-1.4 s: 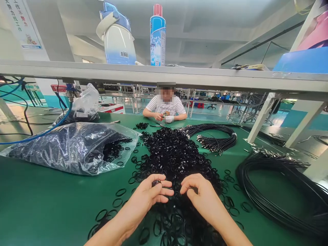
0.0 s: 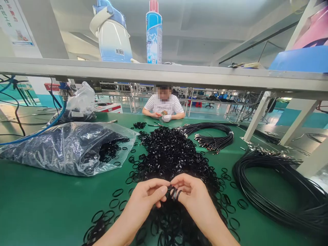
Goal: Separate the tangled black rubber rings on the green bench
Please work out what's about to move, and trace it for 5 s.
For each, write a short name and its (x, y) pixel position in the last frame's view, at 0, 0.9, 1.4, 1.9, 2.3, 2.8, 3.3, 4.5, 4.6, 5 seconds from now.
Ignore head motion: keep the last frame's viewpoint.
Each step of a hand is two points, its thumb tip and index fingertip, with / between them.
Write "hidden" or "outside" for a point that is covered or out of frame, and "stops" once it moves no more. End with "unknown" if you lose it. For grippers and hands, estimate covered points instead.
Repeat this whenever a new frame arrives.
tangled bunch of black rubber rings: (97, 228) (97, 228) (97, 228) (97, 228) (97, 228) (97, 228) outside (177, 184) (175, 184) (168, 185)
left hand: (169, 186)/(172, 186) (171, 187)/(168, 184) (158, 180)/(161, 180) (163, 186)/(168, 187) (163, 184)/(168, 188) (129, 174)/(133, 173) outside/(117, 232) (182, 171)/(180, 181) (180, 172)/(179, 182) (173, 166)/(180, 170)
right hand: (172, 192)/(170, 187) (171, 195)/(170, 199) (182, 191)/(173, 192) (192, 193)/(181, 201) (185, 195)/(183, 196) (186, 185)/(181, 186) (179, 190)/(175, 193) (187, 181)/(179, 173) (184, 183)/(176, 173) (190, 176)/(184, 173)

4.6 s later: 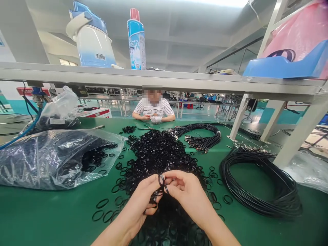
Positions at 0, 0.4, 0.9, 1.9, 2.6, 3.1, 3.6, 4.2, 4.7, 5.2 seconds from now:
tangled bunch of black rubber rings: (158, 190) (151, 192) (159, 191) (158, 190) (152, 190) (152, 190) (152, 193) (152, 191) stops
black rubber ring: (166, 188) (175, 184) (173, 186) hidden hidden hidden hidden hidden hidden hidden
left hand: (165, 176)/(165, 187) (158, 172)/(167, 175) (168, 179)/(170, 188) (171, 187)/(168, 203) (169, 186)/(167, 195) (166, 180)/(164, 189) (164, 178)/(162, 189) (168, 186)/(167, 197) (167, 190)/(167, 197) (162, 190)/(166, 195)
right hand: (169, 187)/(161, 178) (175, 179)/(170, 177) (169, 182)/(165, 180) (167, 182)/(172, 185) (171, 181)/(171, 181) (180, 179)/(173, 177) (179, 180)/(174, 179) (172, 184)/(168, 190) (173, 188)/(171, 195) (172, 189)/(171, 196)

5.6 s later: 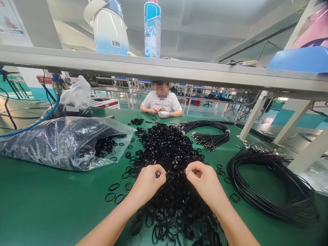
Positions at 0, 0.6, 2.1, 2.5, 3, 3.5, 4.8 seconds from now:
tangled bunch of black rubber rings: (159, 176) (165, 183) (163, 180) (166, 182) (166, 179) (169, 177) (169, 176)
left hand: (163, 175)/(166, 180) (174, 166)/(178, 172) (169, 161)/(174, 172) (168, 161)/(178, 176) (174, 171)/(172, 178) (175, 173)/(176, 176) (174, 176)/(177, 174)
right hand: (190, 171)/(188, 175) (177, 179)/(171, 180) (184, 172)/(179, 171) (177, 180)/(169, 178) (179, 172)/(178, 174) (180, 175)/(175, 172) (179, 177)/(178, 174)

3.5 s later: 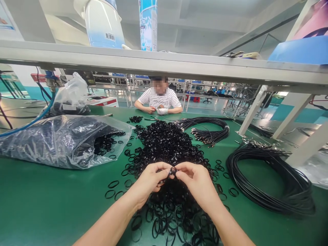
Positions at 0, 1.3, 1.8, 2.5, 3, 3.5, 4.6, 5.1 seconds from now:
tangled bunch of black rubber rings: (168, 174) (168, 173) (167, 177) (160, 172) (163, 183) (166, 173) (171, 174) (164, 174)
left hand: (173, 170)/(174, 173) (173, 173)/(176, 171) (175, 177)/(177, 180) (167, 171)/(164, 175) (169, 163)/(176, 178) (171, 166)/(173, 174) (176, 167)/(171, 177) (171, 161)/(163, 176)
right hand: (179, 172)/(174, 169) (177, 174)/(176, 171) (175, 176)/(176, 172) (181, 170)/(179, 168) (170, 182)/(166, 180) (182, 169)/(179, 166) (175, 172)/(175, 169) (177, 168)/(179, 166)

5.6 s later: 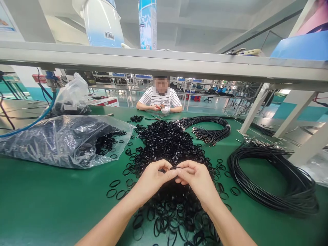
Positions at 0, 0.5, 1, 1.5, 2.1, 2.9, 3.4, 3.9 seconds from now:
tangled bunch of black rubber rings: (171, 169) (170, 166) (168, 162) (173, 165) (175, 165) (170, 166) (169, 166) (173, 167)
left hand: (178, 169)/(174, 174) (172, 164)/(171, 166) (170, 160)/(170, 166) (169, 159)/(169, 167) (177, 167)/(176, 166) (171, 166)/(176, 167) (166, 164)/(168, 167) (174, 166)/(173, 167)
right hand: (175, 168)/(176, 169) (179, 166)/(178, 165) (179, 166)/(180, 167) (179, 164)/(180, 163) (177, 167)/(179, 163) (180, 169)/(180, 161) (181, 167)/(182, 162) (177, 167)/(175, 164)

